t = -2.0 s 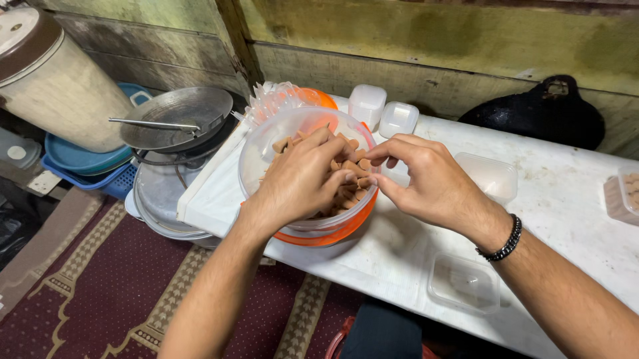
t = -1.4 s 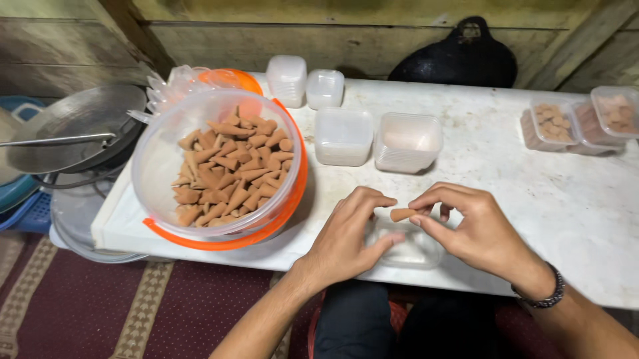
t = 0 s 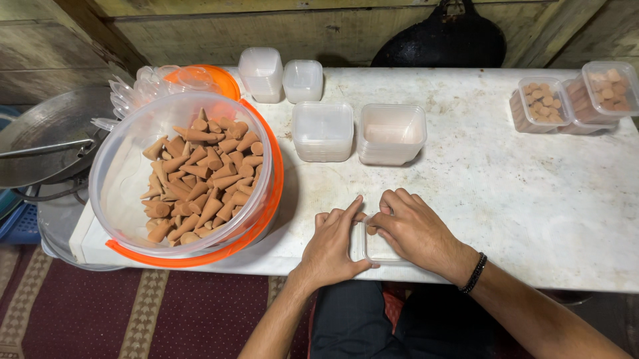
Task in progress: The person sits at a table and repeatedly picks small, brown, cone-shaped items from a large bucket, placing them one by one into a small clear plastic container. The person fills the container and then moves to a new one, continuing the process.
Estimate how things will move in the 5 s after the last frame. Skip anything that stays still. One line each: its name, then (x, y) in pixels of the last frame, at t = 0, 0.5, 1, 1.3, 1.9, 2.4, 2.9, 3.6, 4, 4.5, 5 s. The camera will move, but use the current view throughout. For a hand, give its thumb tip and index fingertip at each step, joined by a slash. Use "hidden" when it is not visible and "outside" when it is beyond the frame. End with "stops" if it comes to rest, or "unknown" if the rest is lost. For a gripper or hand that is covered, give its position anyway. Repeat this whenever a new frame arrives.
small brown cone: hidden hidden hidden hidden hidden hidden (227, 129) (407, 236) (399, 236) (384, 231) (381, 232)
left hand: (374, 264)/(360, 198) (375, 265)/(360, 198) (376, 268)/(361, 200) (357, 275)/(352, 217) (226, 144)/(218, 133) (238, 136)/(234, 132) (217, 138)/(220, 125) (403, 242)/(408, 227) (380, 280)/(369, 201) (370, 266)/(366, 204) (369, 264)/(366, 204)
right hand: (381, 231)/(379, 231) (379, 230)/(380, 230) (383, 232)/(382, 231) (372, 236)/(373, 222) (277, 182)/(236, 176) (287, 182)/(237, 172) (303, 196)/(270, 177) (408, 247)/(416, 234) (403, 242)/(397, 231) (393, 234)/(393, 232) (390, 233)/(392, 233)

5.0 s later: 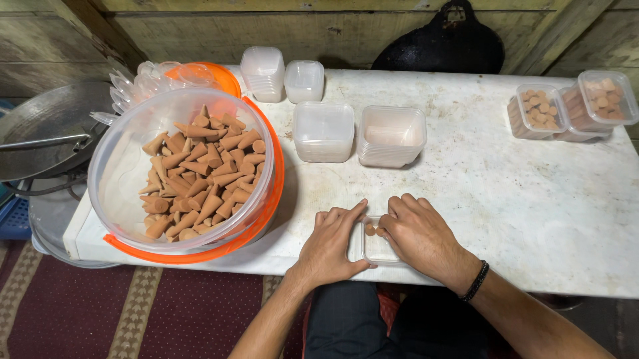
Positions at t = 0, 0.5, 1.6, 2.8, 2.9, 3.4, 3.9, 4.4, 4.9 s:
small brown cone: hidden hidden hidden hidden hidden (356, 214) (414, 235) (404, 237) (394, 236)
left hand: (368, 263)/(366, 203) (369, 264)/(366, 203) (284, 233)/(278, 202) (237, 138)/(231, 127) (218, 138)/(213, 128) (343, 222)/(337, 214) (404, 243)/(411, 213) (399, 243)/(403, 208) (380, 273)/(369, 202)
right hand: (388, 233)/(391, 233) (390, 232)/(391, 232) (307, 215)/(305, 204) (283, 178)/(248, 184) (291, 180)/(256, 184) (378, 215)/(367, 204) (420, 243)/(419, 228) (414, 242)/(404, 238) (401, 239)/(401, 238)

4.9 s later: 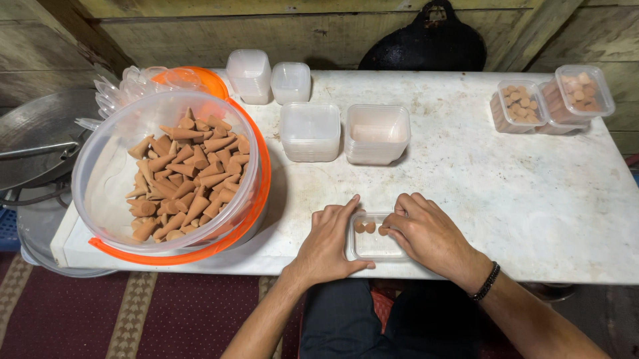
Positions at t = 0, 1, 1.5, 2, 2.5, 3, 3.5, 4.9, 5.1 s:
left hand: (370, 268)/(357, 198) (370, 263)/(359, 199) (372, 266)/(359, 199) (369, 276)/(357, 198) (263, 251)/(272, 216) (174, 155)/(173, 141) (183, 147)/(191, 133) (164, 146)/(172, 137) (162, 145)/(172, 138)
right hand: (390, 233)/(390, 233) (388, 229)/(386, 228) (392, 228)/(388, 227) (389, 232)/(387, 226) (307, 193)/(301, 180) (224, 164)/(217, 164) (223, 127)/(228, 127) (197, 128)/(211, 119) (194, 124)/(209, 120)

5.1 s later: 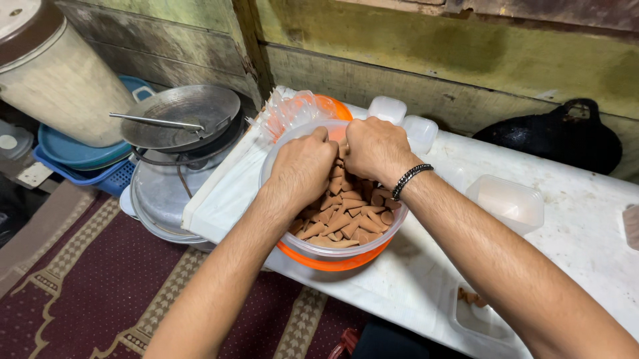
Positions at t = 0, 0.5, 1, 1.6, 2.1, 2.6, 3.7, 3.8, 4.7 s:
small brown cone: hidden (390, 181) (530, 307) (507, 315) (501, 312) stops
left hand: (320, 163)/(327, 158) (363, 181)/(359, 172) outside/(522, 309) (479, 342)/(483, 271) stops
right hand: (352, 153)/(360, 152) (409, 181)/(411, 181) (539, 313)/(532, 306) (518, 322)/(516, 317) (510, 315)/(509, 314) (512, 318)/(513, 311) (510, 316)/(511, 311) (510, 316)/(510, 310) (511, 319)/(515, 313)

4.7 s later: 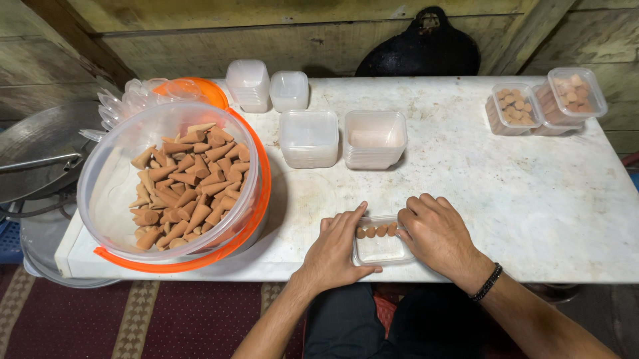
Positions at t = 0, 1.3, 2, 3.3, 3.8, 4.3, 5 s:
small brown cone: hidden hidden hidden (295, 187) (389, 242) (368, 246) (358, 246)
left hand: (380, 271)/(366, 204) (197, 172)/(200, 164) (186, 172)/(193, 166) (248, 203)/(249, 185) (370, 286)/(355, 207) (367, 271)/(353, 210) (363, 267)/(351, 207)
right hand: (404, 233)/(406, 226) (226, 157)/(224, 154) (230, 170)/(239, 165) (295, 185)/(291, 186) (399, 247)/(384, 235) (374, 247)/(368, 250) (364, 242)/(364, 248)

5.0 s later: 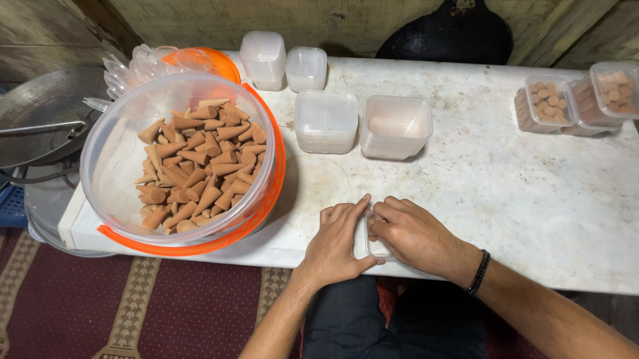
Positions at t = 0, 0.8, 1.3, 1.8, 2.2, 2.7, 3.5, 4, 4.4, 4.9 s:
left hand: (376, 259)/(368, 197) (377, 260)/(369, 196) (379, 260)/(370, 197) (386, 275)/(372, 199) (312, 256)/(312, 230) (206, 165)/(209, 157) (225, 149)/(222, 147) (230, 150)/(233, 146) (221, 152)/(230, 149) (214, 151)/(224, 140)
right hand: (379, 233)/(378, 239) (386, 232)/(385, 229) (393, 230)/(392, 226) (399, 230)/(398, 228) (361, 169)/(352, 162) (230, 102)/(214, 85) (241, 114)/(226, 91) stops

